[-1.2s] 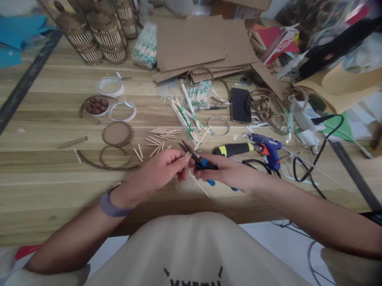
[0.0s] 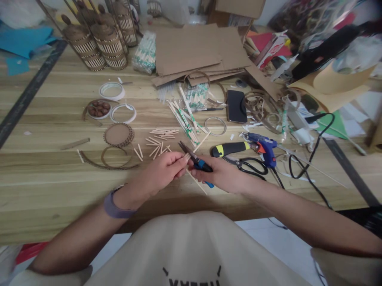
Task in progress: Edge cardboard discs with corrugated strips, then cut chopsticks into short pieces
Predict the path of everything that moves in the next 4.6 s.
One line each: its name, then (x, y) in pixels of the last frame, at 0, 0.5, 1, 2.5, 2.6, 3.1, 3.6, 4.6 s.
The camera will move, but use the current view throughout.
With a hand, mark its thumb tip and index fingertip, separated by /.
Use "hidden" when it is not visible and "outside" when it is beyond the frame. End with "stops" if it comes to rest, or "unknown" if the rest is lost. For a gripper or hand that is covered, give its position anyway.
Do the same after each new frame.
blue-handled needle-nose pliers: (201, 164) (211, 161) (197, 158) (197, 160) (197, 159) (195, 157) (193, 155) (209, 176)
wooden chopstick: (197, 147) (185, 139) (188, 159) (188, 166) (188, 165) (188, 158) (187, 145) (198, 164)
bunch of short chopstick pieces: (186, 160) (171, 157) hidden (184, 171) (183, 170) (184, 170) (186, 171) (190, 173)
left hand: (189, 158)/(179, 173) (174, 155)/(169, 169) (174, 164)/(175, 167) (192, 160)/(189, 170) (191, 161)/(189, 172) (195, 165)/(191, 171) (194, 157)/(191, 159) (201, 173)/(197, 183)
right hand: (191, 173)/(192, 172) (202, 164)/(204, 165) (191, 159)/(193, 157) (191, 164)/(185, 153) (191, 165)/(183, 148) (191, 162)/(180, 141) (181, 165)/(187, 135) (205, 192)/(201, 188)

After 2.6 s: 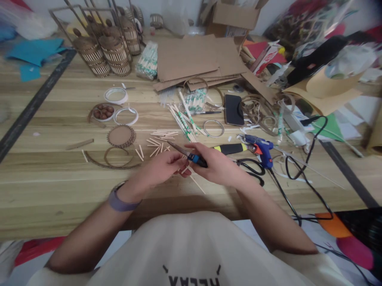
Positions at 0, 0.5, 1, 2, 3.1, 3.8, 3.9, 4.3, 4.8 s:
blue-handled needle-nose pliers: (195, 158) (193, 156) (191, 155) (206, 174) (205, 174) stops
wooden chopstick: (186, 164) (186, 157) (186, 145) (196, 162) (197, 165) (196, 162) stops
bunch of short chopstick pieces: (182, 168) (182, 168) (184, 169) (188, 171) (189, 173) (187, 170) stops
left hand: (190, 160)/(188, 170) (192, 164)/(189, 169) (192, 156)/(189, 158) (198, 170)/(195, 181) (199, 173)/(195, 184) (197, 168)/(188, 182) (196, 166)/(188, 183) (196, 167)/(186, 183) (196, 165)/(185, 182)
right hand: (189, 163)/(182, 148) (189, 161)/(179, 141) (180, 164)/(185, 135) (202, 188)/(199, 186) (202, 189)/(197, 184) (194, 183)/(194, 184) (195, 185)/(193, 182) (196, 186)/(194, 183) (197, 183)/(197, 181)

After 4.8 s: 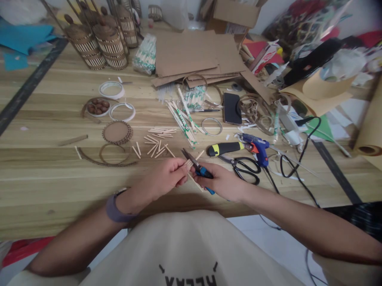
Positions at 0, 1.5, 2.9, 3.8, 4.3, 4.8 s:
blue-handled needle-nose pliers: (202, 170) (191, 157) (193, 159) (187, 164) (205, 151) (211, 144)
wooden chopstick: (196, 160) (182, 156) hidden hidden hidden hidden
wooden chopstick: (191, 177) (191, 177) hidden hidden (197, 148) (200, 147)
bunch of short chopstick pieces: (187, 167) hidden (180, 161) (154, 142) (160, 142) (161, 150)
left hand: (195, 163)/(183, 180) (170, 164)/(175, 167) (188, 155)/(191, 163) (160, 140)/(159, 150) (165, 138)/(167, 139) (193, 165)/(190, 168)
right hand: (196, 181)/(196, 179) (188, 160)/(191, 157) (180, 171)/(185, 153) (188, 171)/(186, 162) (198, 157)/(198, 158) (197, 149)/(200, 150)

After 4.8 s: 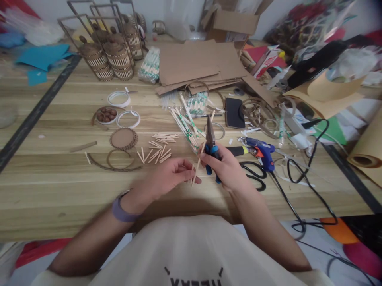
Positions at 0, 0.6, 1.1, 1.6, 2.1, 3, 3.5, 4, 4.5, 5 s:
blue-handled needle-nose pliers: (213, 149) (198, 164) (206, 172) (206, 181) (204, 179) (205, 180) (204, 180) (204, 179) (211, 169) (197, 161)
wooden chopstick: (201, 153) (183, 147) (183, 142) (200, 156) (201, 159) (203, 158) (202, 157) (203, 158) (185, 141) (192, 162)
few short chopstick pieces: (192, 178) (181, 169) (180, 168) (189, 181) (189, 183) (190, 182) (188, 179) (189, 179) hidden hidden
left hand: (195, 170)/(193, 173) (189, 159)/(188, 164) (188, 165)/(188, 167) (196, 179)/(197, 185) (197, 182)/(198, 189) (196, 181)/(197, 191) (195, 176)/(193, 185) (194, 176)/(190, 190) (175, 163)/(174, 174) (175, 168)/(176, 173)
right hand: (199, 154)/(202, 155) (183, 176)/(190, 156) (195, 181)/(196, 176) (206, 196)/(198, 191) (207, 195)/(198, 192) (201, 191)/(196, 191) unknown

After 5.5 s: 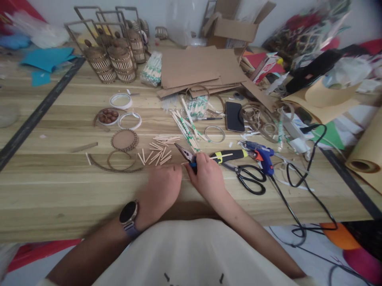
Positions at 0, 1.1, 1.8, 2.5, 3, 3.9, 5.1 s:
blue-handled needle-nose pliers: (192, 162) (198, 168) (194, 165) (207, 180) (202, 177) (202, 179) (198, 165)
wooden chopstick: (190, 163) (199, 161) (191, 151) (197, 159) (198, 162) (200, 163) (189, 166)
left hand: (174, 170)/(176, 176) (197, 176)/(191, 184) (195, 165)/(195, 169) (193, 172)/(192, 187) (195, 175)/(193, 190) (193, 172)/(187, 191) (175, 172)/(177, 178)
right hand: (188, 163)/(193, 163) (190, 173)/(181, 159) (182, 176)/(186, 152) (205, 193)/(200, 189) (201, 192)/(194, 188) (199, 193)/(194, 187) (193, 166)/(195, 165)

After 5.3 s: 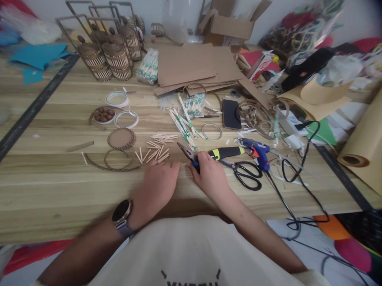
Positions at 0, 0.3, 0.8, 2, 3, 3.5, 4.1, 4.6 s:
blue-handled needle-nose pliers: (195, 161) (191, 159) (197, 162) (191, 162) (204, 174) (204, 176) stops
wooden chopstick: (187, 164) (184, 161) (189, 161) (186, 151) (195, 165) stops
few short chopstick pieces: hidden hidden (183, 170) hidden (187, 175) stops
left hand: (170, 169)/(174, 173) (171, 168)/(174, 173) (189, 164)/(186, 173) (191, 163)/(190, 164) (196, 172)/(196, 183) (196, 174)/(192, 187) (195, 174)/(191, 190) (195, 174)/(190, 191)
right hand: (190, 163)/(194, 162) (189, 161)/(193, 160) (192, 167)/(186, 157) (180, 173)/(184, 147) (202, 188)/(197, 184) stops

